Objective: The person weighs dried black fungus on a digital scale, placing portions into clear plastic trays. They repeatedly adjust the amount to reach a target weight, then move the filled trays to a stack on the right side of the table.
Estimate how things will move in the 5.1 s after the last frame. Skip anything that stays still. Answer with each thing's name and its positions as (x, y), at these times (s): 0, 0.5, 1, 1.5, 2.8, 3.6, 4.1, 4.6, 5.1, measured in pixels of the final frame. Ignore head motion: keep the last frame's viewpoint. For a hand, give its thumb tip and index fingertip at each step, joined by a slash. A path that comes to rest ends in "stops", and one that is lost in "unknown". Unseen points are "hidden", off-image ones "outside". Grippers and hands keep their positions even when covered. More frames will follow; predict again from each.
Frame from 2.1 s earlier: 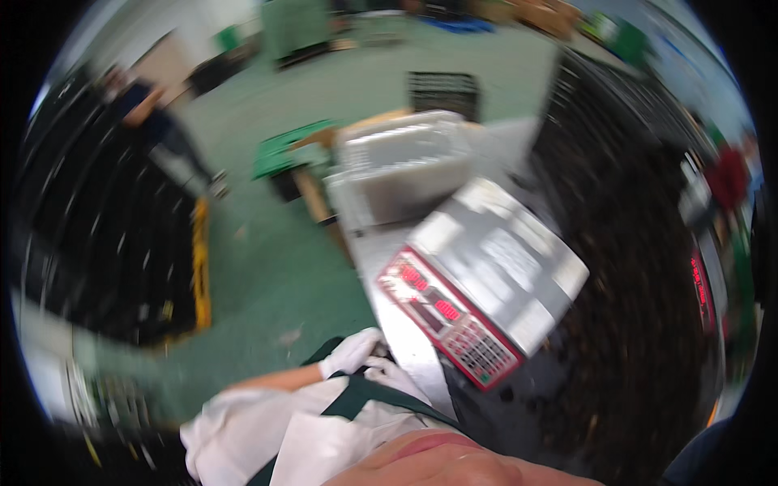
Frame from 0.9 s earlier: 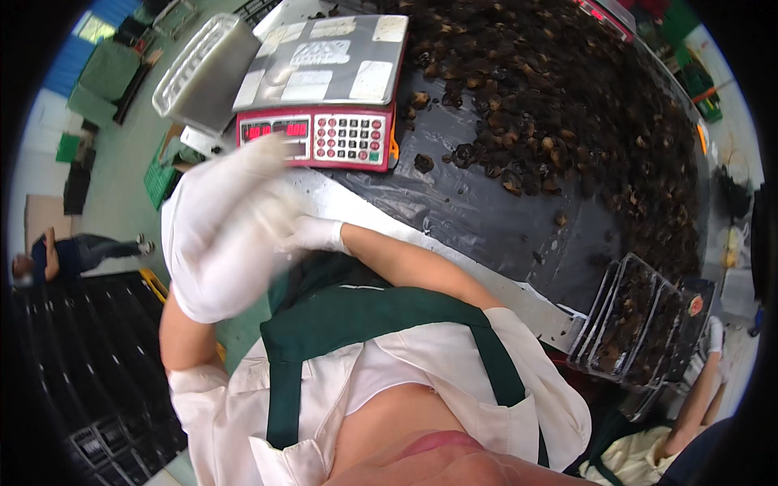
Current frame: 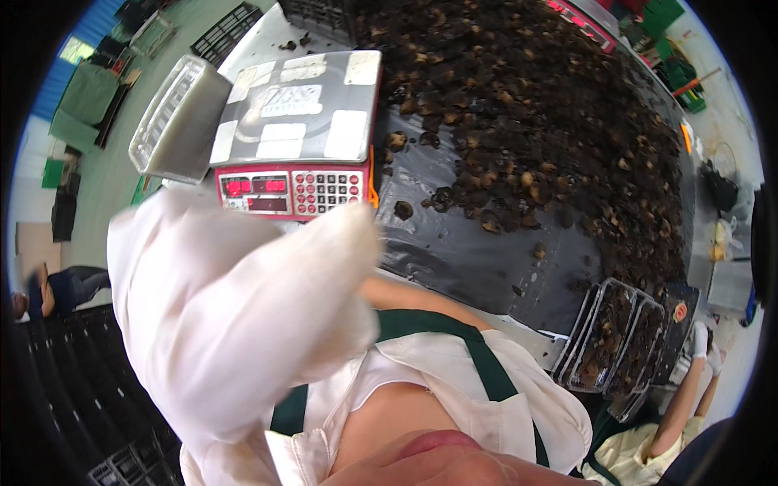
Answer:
clear plastic tray: (165, 112) (165, 112) (168, 112) (165, 114) (296, 110) stops
black smartphone: hidden hidden hidden hidden hidden (251, 359) (202, 216) (205, 199) (206, 203)
left hand: (355, 324)/(368, 224) (467, 356)/(457, 305) (170, 132)/(165, 139) (154, 128)/(150, 129) (317, 307)/(320, 302) (251, 352)/(267, 369) (211, 228)/(213, 220) (217, 214)/(198, 189) (219, 216)/(203, 187)
right hand: (278, 291)/(276, 298) (275, 296)/(273, 304) (276, 292)/(272, 294) (213, 315)/(234, 292) (515, 215)/(508, 214) (530, 211)/(527, 206) (546, 210)/(540, 205) (543, 218)/(546, 225) (488, 130)/(502, 105)

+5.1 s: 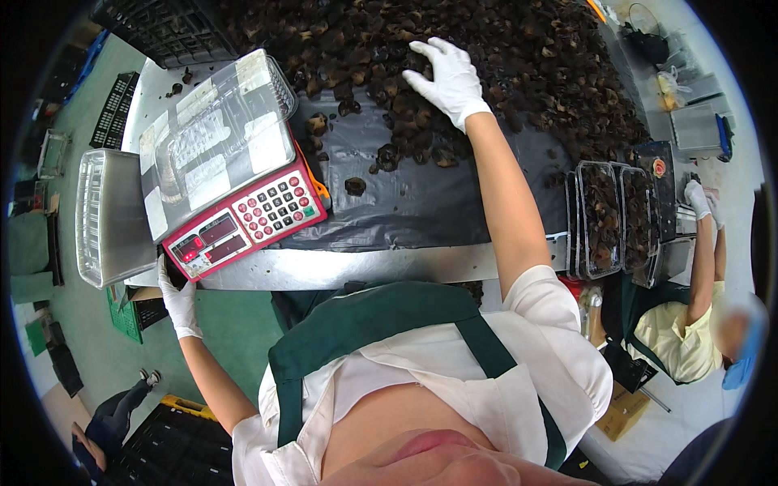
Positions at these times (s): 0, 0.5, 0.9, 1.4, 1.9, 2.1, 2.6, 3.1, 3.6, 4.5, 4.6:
left hand: (191, 273)/(164, 255) (184, 273)/(159, 254) (178, 281)/(151, 271) (323, 258)/(333, 250) (317, 254)/(329, 241) (318, 255)/(330, 242) (328, 252)/(336, 243) (330, 258)/(338, 249) (322, 255)/(331, 249) (357, 239)/(355, 223) (361, 244)/(356, 224)
right hand: (412, 74)/(416, 45) (463, 105)/(473, 92) (414, 88)/(418, 72) (470, 131)/(476, 117) (421, 95)/(423, 82) (452, 124)/(457, 112) (409, 160)/(412, 106) (448, 142)/(453, 140) (430, 170)/(444, 127) (443, 130)/(448, 116) (447, 121)/(451, 109)

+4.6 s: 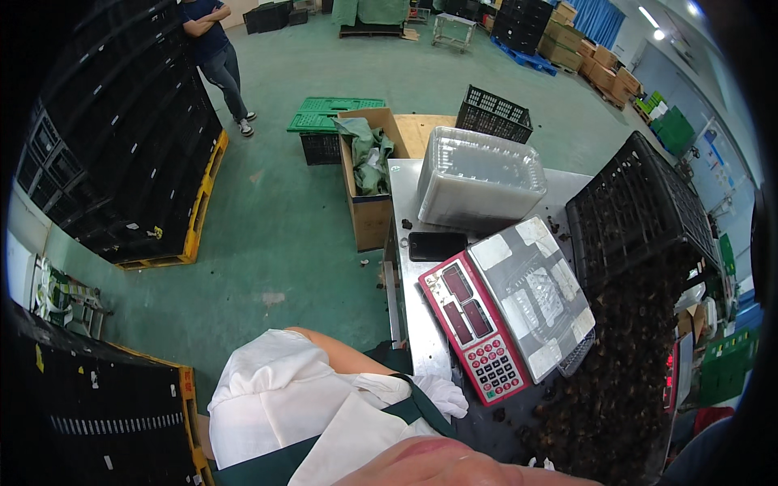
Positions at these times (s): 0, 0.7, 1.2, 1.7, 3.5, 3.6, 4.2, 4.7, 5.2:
handful of dried black fungus: hidden (550, 466) (594, 362) (553, 312) (554, 327) stops
left hand: (444, 418)/(463, 413) (443, 418)/(461, 418) (509, 271)/(537, 243) (505, 276)/(543, 262) (574, 305)/(578, 302) (574, 303)/(578, 301) (562, 330)/(576, 332) (533, 398)/(552, 406) (515, 420)/(526, 426)
right hand: (544, 452)/(554, 452) (549, 454)/(557, 454) (578, 358)/(595, 345) (533, 332)/(562, 281) (525, 470)/(543, 465) (525, 469)/(543, 464) (523, 472)/(539, 470) (530, 445)/(541, 443) outside/(536, 481)

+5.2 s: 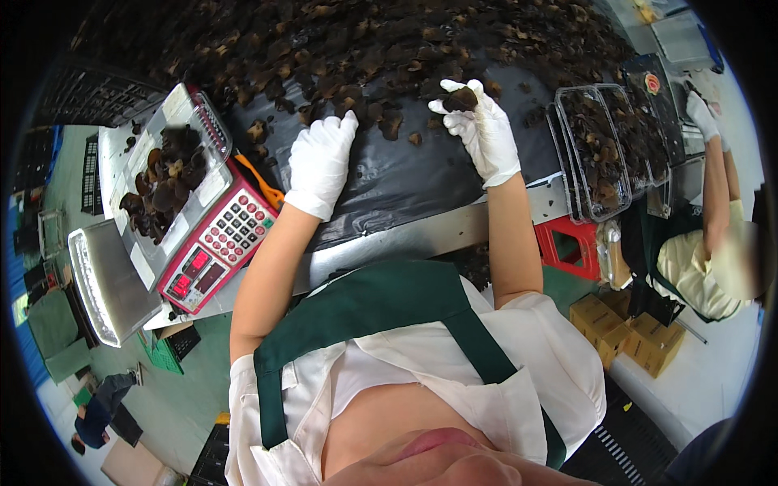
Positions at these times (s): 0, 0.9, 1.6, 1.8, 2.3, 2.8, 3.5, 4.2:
handful of dried black fungus: (459, 100) (499, 87) (496, 99) (493, 101) (452, 71) (185, 181) (186, 166) (186, 166)
left hand: (338, 136)/(348, 115) (333, 144)/(329, 135) (394, 127)/(401, 101) (381, 125)/(389, 108) (319, 156)/(320, 142) (166, 206)/(127, 182) (140, 208)/(116, 188) (303, 278)/(301, 262)
right hand: (477, 87)/(451, 83) (478, 82)/(484, 56) (507, 77)/(501, 67) (506, 83)/(492, 74) (442, 43)/(429, 35) (149, 203)/(150, 188) (149, 101)/(159, 98) (305, 229)/(298, 222)

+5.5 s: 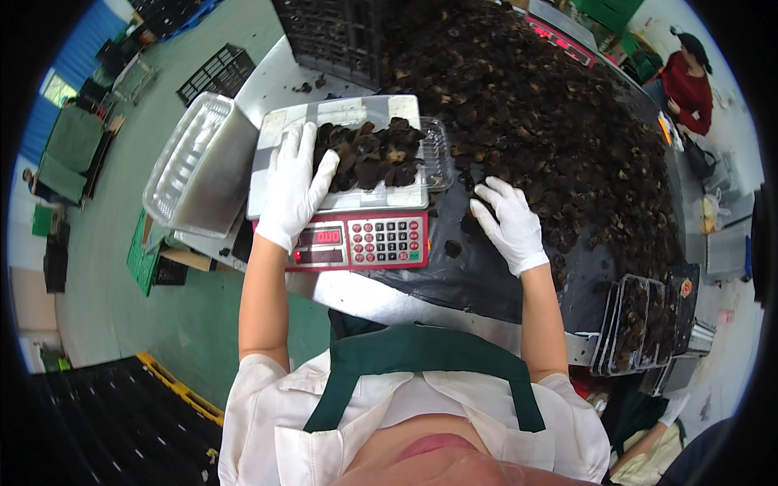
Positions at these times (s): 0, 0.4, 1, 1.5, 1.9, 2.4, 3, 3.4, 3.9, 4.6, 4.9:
clear plastic tray: (371, 156) (378, 157) (350, 159) (405, 163) (593, 271) (644, 321) (652, 326) stops
handful of dried black fungus: (368, 154) (375, 156) (340, 154) (394, 158) (586, 258) (643, 318) (651, 324) (646, 318) (650, 323) stops
left hand: (332, 155)/(304, 120) (345, 158)/(329, 120) (272, 158)/(262, 138) (336, 153)/(328, 116) (555, 214)/(575, 186) (648, 276)/(660, 267) (637, 264)/(650, 253) (557, 237)/(581, 221) (430, 211)/(450, 180) (190, 141)/(184, 140) (183, 145)/(180, 142)
right hand: (474, 204)/(481, 186) (433, 157)/(439, 137) (429, 141)/(449, 121) (486, 172)/(488, 157) (615, 311)/(617, 304) (635, 366)/(636, 363) (646, 348)/(659, 346) (642, 332)/(649, 320) (642, 334)/(657, 321) (476, 228)/(493, 190) (490, 232)/(498, 222)

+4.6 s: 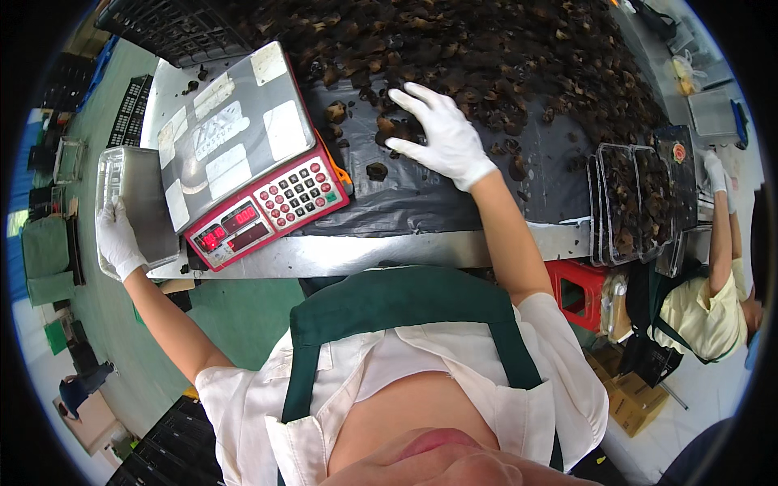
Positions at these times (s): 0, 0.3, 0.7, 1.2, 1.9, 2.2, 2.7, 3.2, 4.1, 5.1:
clear plastic tray: (111, 209) (109, 209) (173, 151) (239, 137) (236, 137) (243, 133) (267, 129) (259, 128) stops
handful of dried black fungus: hidden hidden hidden hidden (497, 75) (504, 66) (287, 81) (263, 122) stops
left hand: (116, 199)/(112, 200) (113, 206)/(110, 204) (181, 183)/(179, 170) (237, 192)/(232, 167) (202, 193)/(191, 170) (209, 169)/(191, 146) (246, 160)/(188, 121) (256, 165)/(184, 122) (256, 128)/(226, 85) (202, 167)/(175, 139)
right hand: (396, 143)/(400, 96) (417, 141)/(420, 127) (397, 106)/(402, 66) (458, 84)/(470, 78) (487, 69)/(496, 65) (503, 37)/(494, 36) (257, 78)/(260, 75) (298, 136)/(259, 87) (478, 113)/(483, 90) (371, 61)/(376, 45)

